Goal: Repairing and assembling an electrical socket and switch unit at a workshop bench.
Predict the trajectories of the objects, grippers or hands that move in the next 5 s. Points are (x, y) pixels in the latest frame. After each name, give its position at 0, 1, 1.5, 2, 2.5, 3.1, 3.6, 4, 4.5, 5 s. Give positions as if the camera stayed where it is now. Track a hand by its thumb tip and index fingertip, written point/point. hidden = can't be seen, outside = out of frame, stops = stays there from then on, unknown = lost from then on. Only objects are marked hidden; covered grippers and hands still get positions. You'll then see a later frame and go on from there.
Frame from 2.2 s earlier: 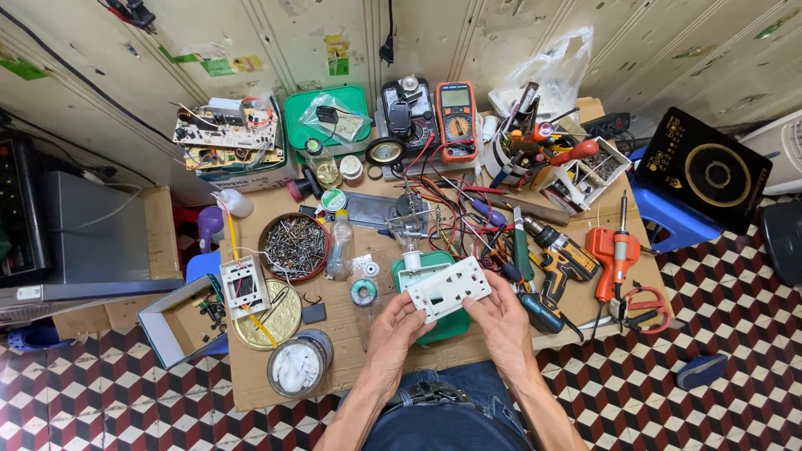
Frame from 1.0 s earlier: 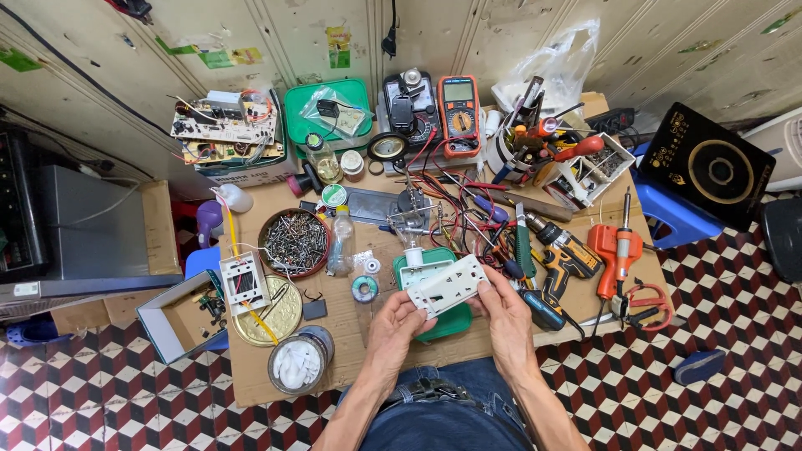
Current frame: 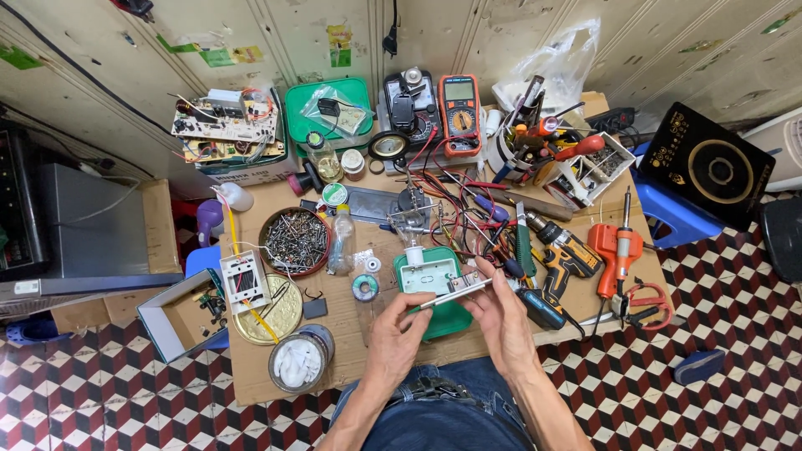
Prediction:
white socket faceplate with square switch opening: (454, 292) (462, 293) (456, 296) (455, 300) (451, 306) (431, 296) (431, 297) (430, 299) stops
left hand: (429, 313)/(432, 300) (454, 339)/(447, 309) (455, 328)/(439, 297) (435, 308)/(438, 289) (433, 305)/(443, 294) (420, 300)/(422, 286) (423, 303)/(421, 286) (423, 303)/(420, 289) (425, 306)/(419, 290) (426, 299)/(420, 291)
right hand: (503, 276)/(476, 260) (502, 272)/(473, 252) (496, 272)/(466, 255) (490, 272)/(460, 259) (483, 272)/(451, 261) (462, 292)/(446, 278) (447, 301)/(445, 277) (447, 301)/(444, 281) (448, 302)/(443, 283) (440, 308)/(438, 283)

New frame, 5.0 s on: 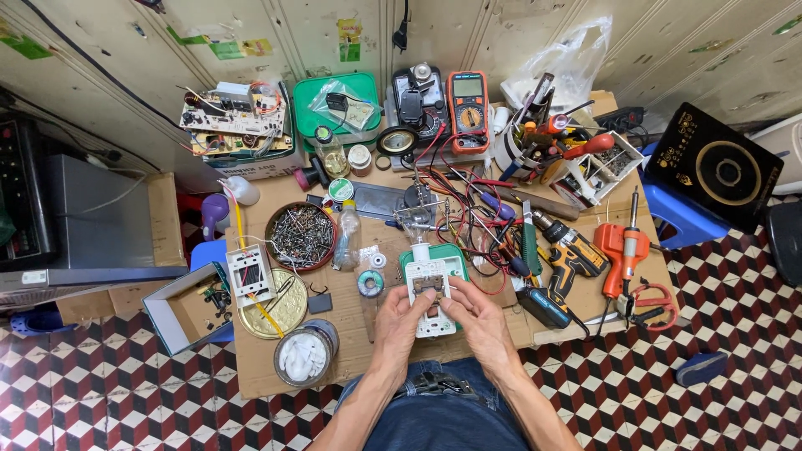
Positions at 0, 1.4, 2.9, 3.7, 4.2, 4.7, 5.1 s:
white socket faceplate with square switch opening: (430, 298) (399, 312) (520, 273) (431, 275) (426, 276) (427, 275) (434, 278)
left hand: (430, 294)/(424, 286) (387, 304)/(391, 299) (493, 279)/(471, 266) (400, 291)/(404, 279) (411, 293)/(401, 280) (411, 294)/(401, 282) (382, 293)/(394, 286)
right hand: (444, 303)/(442, 279) (460, 336)/(451, 328) (520, 275)/(502, 273) (442, 295)/(432, 252) (440, 298)/(428, 250) (444, 289)/(435, 251) (452, 293)/(441, 252)

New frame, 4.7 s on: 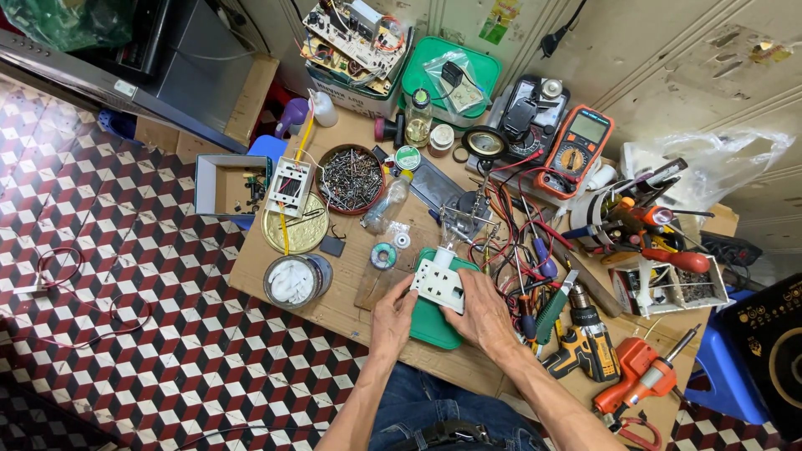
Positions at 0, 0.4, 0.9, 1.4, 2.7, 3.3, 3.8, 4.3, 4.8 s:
white socket faceplate with square switch opening: (440, 286) (442, 292) (462, 315) (531, 305) (468, 304) (473, 325) (453, 329) (434, 327) (437, 302)
white socket back box with light bulb: (440, 279) (442, 285) (459, 310) (466, 307) (450, 301) (462, 327) (444, 325) (431, 323) (436, 298)
left hand: (415, 293)/(414, 276) (389, 276)/(405, 276) (425, 278)/(475, 280) (424, 304)/(458, 277) (446, 325)/(460, 292) (450, 342)/(483, 317) (426, 328)/(462, 318) (414, 303)/(438, 320) (425, 336)/(420, 283)
right hand: (447, 308)/(460, 270) (451, 317)/(463, 275) (490, 347)/(488, 290) (563, 335)/(529, 291) (475, 382)/(492, 288) (476, 401)/(504, 308) (476, 390)/(497, 307) (468, 356)/(456, 308) (457, 328)/(457, 286)

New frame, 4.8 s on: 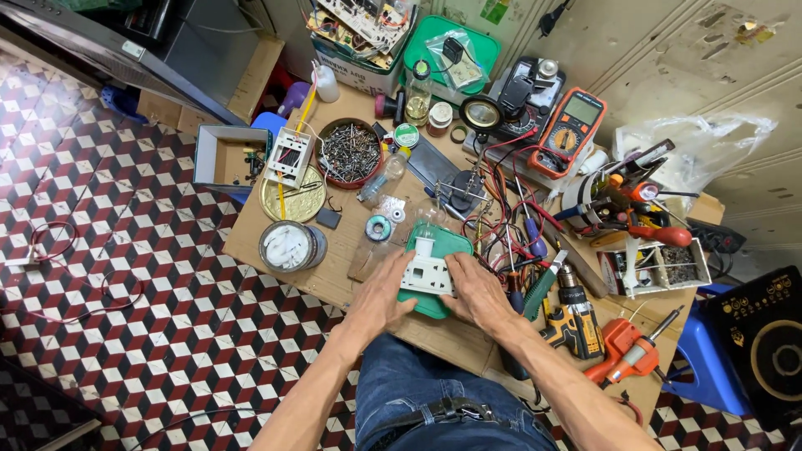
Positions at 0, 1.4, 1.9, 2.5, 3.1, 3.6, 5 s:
white socket faceplate with square switch opening: (427, 276) (440, 265) (435, 268) (449, 268) (445, 255) hidden hidden
white socket back box with light bulb: (426, 271) (439, 256) (439, 256) (439, 256) (439, 256) hidden hidden
translucent plastic bag of socket parts: (687, 154) (687, 154) (687, 154) (687, 154) (687, 154) (687, 154) (734, 185)
left hand: (414, 304)/(410, 251) (418, 265)/(397, 239) (411, 266)/(407, 258) (457, 264)/(462, 247) (504, 308)/(515, 299) (730, 141)/(731, 116) (706, 155)/(696, 129)
right hand: (446, 299)/(447, 258) (456, 284)/(479, 241) (456, 275)/(464, 277) (530, 322)/(519, 317) (552, 380)/(558, 370) (790, 229)/(771, 223) outside

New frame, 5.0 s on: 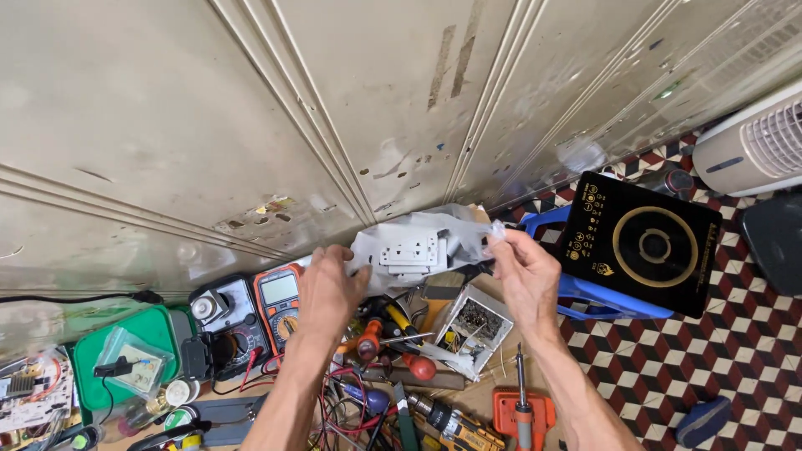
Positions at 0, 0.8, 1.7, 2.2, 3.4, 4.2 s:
white double socket faceplate: (409, 251) (397, 254) (427, 212) (451, 219) stops
white single switch plate with square hole: hidden hidden (410, 253) (401, 252) (421, 227) hidden
white socket faceplate with round hole: hidden hidden hidden hidden (389, 263) (369, 261)
left hand: (368, 265)/(343, 246) (352, 261)/(360, 272) (367, 287)/(358, 259) (364, 313)/(352, 283) (378, 310)/(365, 276) (344, 304)/(315, 270)
right hand: (492, 242)/(488, 234) (418, 280)/(417, 237) (435, 217)/(453, 214) (412, 283)/(409, 260) (454, 237)/(452, 225) (386, 272)/(375, 250)

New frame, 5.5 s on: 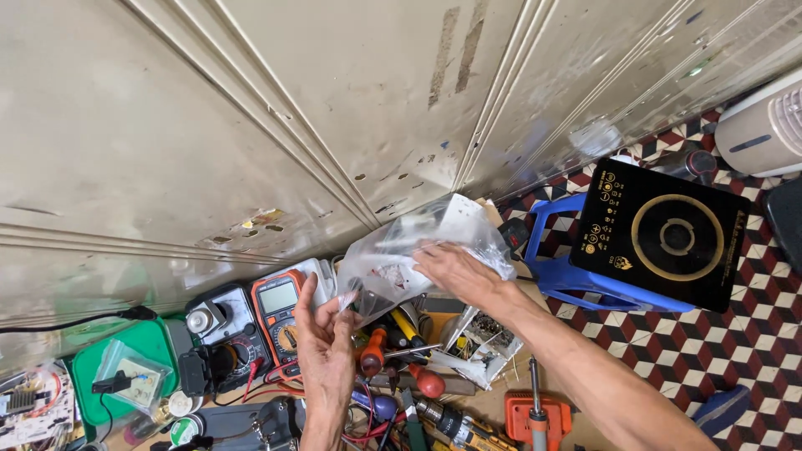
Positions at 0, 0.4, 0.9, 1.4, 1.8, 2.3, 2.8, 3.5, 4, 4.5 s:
translucent plastic bag of socket parts: (420, 254) (424, 255) (423, 254) (426, 256) (436, 248) (425, 253) (425, 251) (431, 254) (436, 244) (428, 247)
white single switch plate with square hole: hidden hidden hidden hidden (437, 252) (409, 243) (421, 246) (397, 253) hidden hidden
white socket faceplate with round hole: (396, 276) (414, 261) (398, 259) (400, 245) (382, 269) (382, 269) (382, 269) hidden hidden hidden
left hand: (349, 314)/(313, 280) (354, 307)/(322, 272) (365, 295)/(334, 256) (366, 293)/(331, 250) (367, 299)/(333, 253) (370, 300)/(340, 254) (366, 300)/(341, 256) (371, 296)/(356, 254) (382, 289)/(365, 250) (375, 312)/(356, 266)
right hand: (432, 273)/(416, 259) (444, 260)/(447, 243) (425, 259)/(421, 242) (446, 242)/(438, 245) (439, 234)/(457, 227) (378, 282)/(374, 256) (448, 243)/(439, 233) (433, 292)/(407, 276) (490, 239)/(482, 203) (480, 235)/(477, 221)

